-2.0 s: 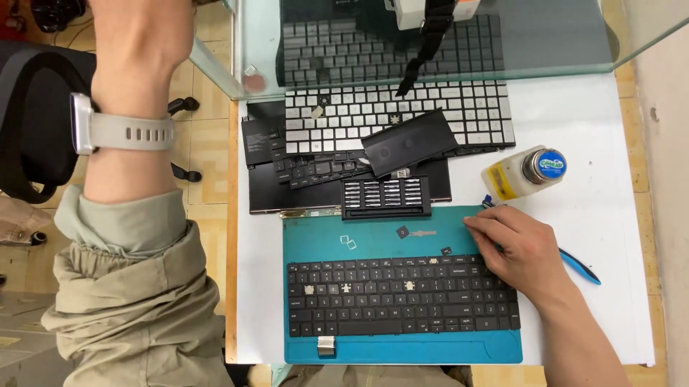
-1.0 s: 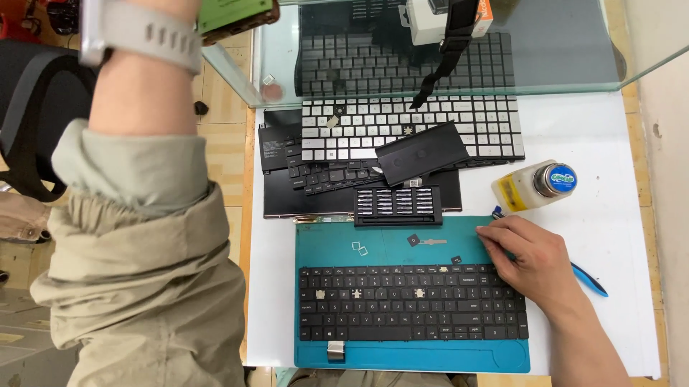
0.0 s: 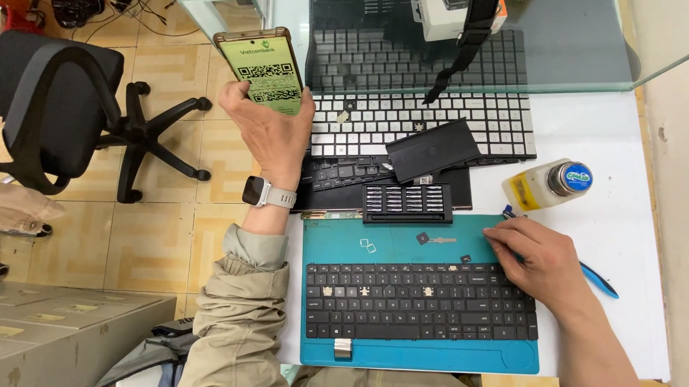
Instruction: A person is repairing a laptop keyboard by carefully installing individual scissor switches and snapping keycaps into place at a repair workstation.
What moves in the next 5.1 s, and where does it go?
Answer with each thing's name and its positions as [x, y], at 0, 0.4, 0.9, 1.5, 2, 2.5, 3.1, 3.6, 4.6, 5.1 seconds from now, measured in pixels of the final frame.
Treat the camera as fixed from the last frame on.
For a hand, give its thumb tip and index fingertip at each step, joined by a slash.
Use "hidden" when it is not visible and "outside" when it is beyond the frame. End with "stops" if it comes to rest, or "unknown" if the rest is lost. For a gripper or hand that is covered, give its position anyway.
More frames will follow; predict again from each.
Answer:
smartphone: [264, 73] [266, 76] [278, 120] stops
small white scissor switch clip: hidden hidden hidden [449, 270] [450, 280] [447, 281] [459, 280] [456, 260] [449, 263] [452, 269]
left hand: [302, 89]/[250, 85] [305, 90]/[248, 89] [322, 190]/[299, 172] [439, 278]/[445, 261] [444, 282]/[451, 273] [439, 283]/[448, 275] [443, 277]/[461, 281] [410, 280]/[413, 266] [431, 305]/[439, 290] [439, 312]/[439, 294]
right hand: [492, 240]/[487, 233] [490, 238]/[485, 232] [484, 242]/[480, 241] [454, 278]/[452, 256] [453, 286]/[455, 266] [454, 286]/[449, 266] [458, 291]/[457, 264] [464, 260]/[454, 255] [454, 265]/[446, 258] [455, 272]/[447, 259]

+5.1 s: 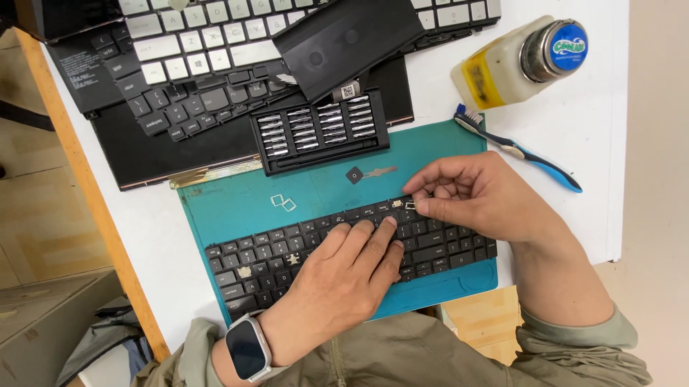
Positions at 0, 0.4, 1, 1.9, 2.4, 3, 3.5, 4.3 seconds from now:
small white scissor switch clip: [410, 205] [409, 204] [389, 192] [396, 172] [413, 181] [410, 196] [404, 198] [401, 198]
left hand: [402, 265]/[399, 243] [399, 263]/[399, 246] [391, 258]/[398, 245] [390, 262]/[398, 244] [392, 257]/[397, 241] stops
right hand: [415, 210]/[402, 193] [413, 208]/[403, 195] [411, 196]/[396, 190] [405, 181]/[412, 184] [420, 185]/[424, 186] [419, 190]/[410, 193] [411, 195]/[404, 196] [409, 200]/[408, 195]

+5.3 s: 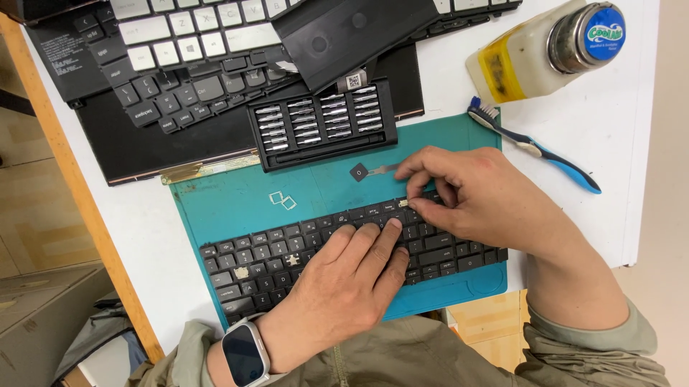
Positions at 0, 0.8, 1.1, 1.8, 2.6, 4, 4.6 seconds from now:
small white scissor switch clip: [407, 202] [406, 202] [407, 202] [403, 204] [402, 202] [424, 202] hidden
right hand: [413, 206]/[399, 183] [412, 207]/[392, 181] [413, 209]/[393, 181] [409, 209]/[391, 181] [408, 207]/[390, 182] [446, 182]/[430, 203] [434, 186]/[424, 186]

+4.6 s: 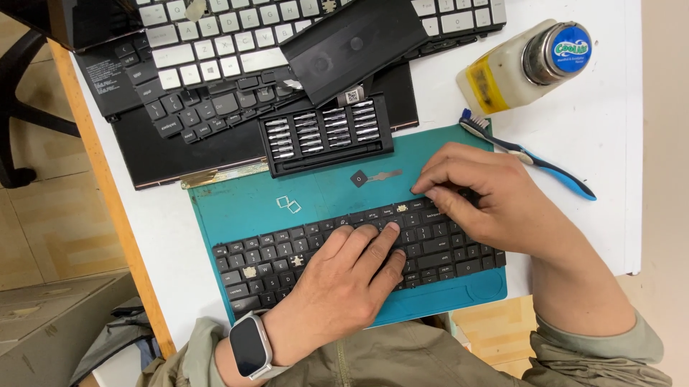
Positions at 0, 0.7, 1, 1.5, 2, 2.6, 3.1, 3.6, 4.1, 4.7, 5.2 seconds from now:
left hand: [401, 265]/[399, 252] [392, 260]/[396, 251] [392, 261]/[397, 252] [396, 264]/[397, 252] [398, 266]/[399, 255] [396, 264]/[400, 256] [400, 267]/[382, 275] [405, 275]/[382, 264] [404, 272]/[384, 263] [393, 273]/[384, 250] [387, 271]/[378, 257]
right hand: [427, 190]/[417, 190] [408, 206]/[393, 204] [407, 207]/[398, 204] [410, 205]/[399, 201] [412, 206]/[400, 196] [414, 209]/[394, 199] [409, 212]/[391, 198] [405, 210]/[390, 198] [431, 213]/[419, 210] [431, 210]/[414, 201] [424, 207]/[413, 203]

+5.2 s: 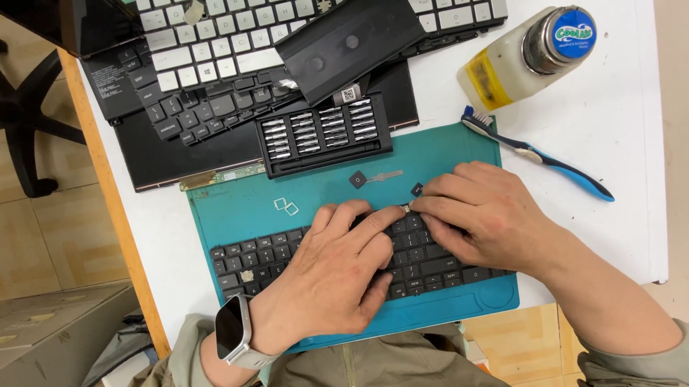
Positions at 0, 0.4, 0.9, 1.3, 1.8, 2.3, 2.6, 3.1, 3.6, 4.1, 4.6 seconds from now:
small white scissor switch clip: [406, 209] [404, 210] [404, 214] [402, 215] [389, 253] [383, 247] [385, 250] [381, 244] [410, 201] [409, 210] [407, 212]
left hand: [386, 276]/[376, 261] [394, 273]/[381, 255] [386, 261]/[372, 257] [381, 250]/[368, 244] [384, 250]/[394, 233] [378, 245]/[375, 253] [375, 251]/[373, 259] [376, 244]/[376, 253] [377, 252]/[391, 237] [372, 240]/[394, 220] [367, 243]/[395, 222]
right hand: [424, 209]/[413, 205] [409, 212]/[411, 209] [414, 210]/[418, 214] [410, 210]/[409, 214] [405, 241]/[396, 252] [395, 247]/[387, 240] [411, 243]/[403, 233] [391, 248]/[391, 234] [416, 206]/[419, 206] [418, 208]/[433, 213] [414, 207]/[429, 214]

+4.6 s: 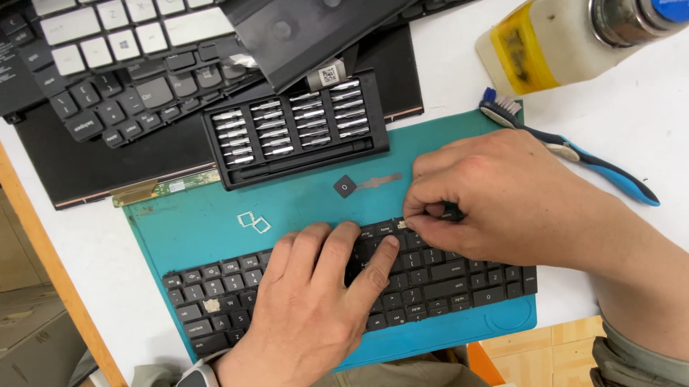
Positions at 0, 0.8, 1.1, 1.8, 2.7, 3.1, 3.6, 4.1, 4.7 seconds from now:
left hand: [355, 267]/[390, 240] [381, 270]/[389, 240] [370, 268]/[389, 242] [380, 265]/[392, 232] [370, 268]/[393, 229] [380, 267]/[394, 228] [375, 271]/[393, 229] [378, 269]/[392, 226] [378, 278]/[392, 226]
right hand: [413, 218]/[432, 227] [415, 216]/[432, 226] [416, 215]/[425, 223] [415, 214]/[423, 223] [418, 213]/[417, 216] [420, 211]/[414, 216] [411, 218]/[418, 218] [413, 220]/[416, 218] [419, 215]/[414, 227]

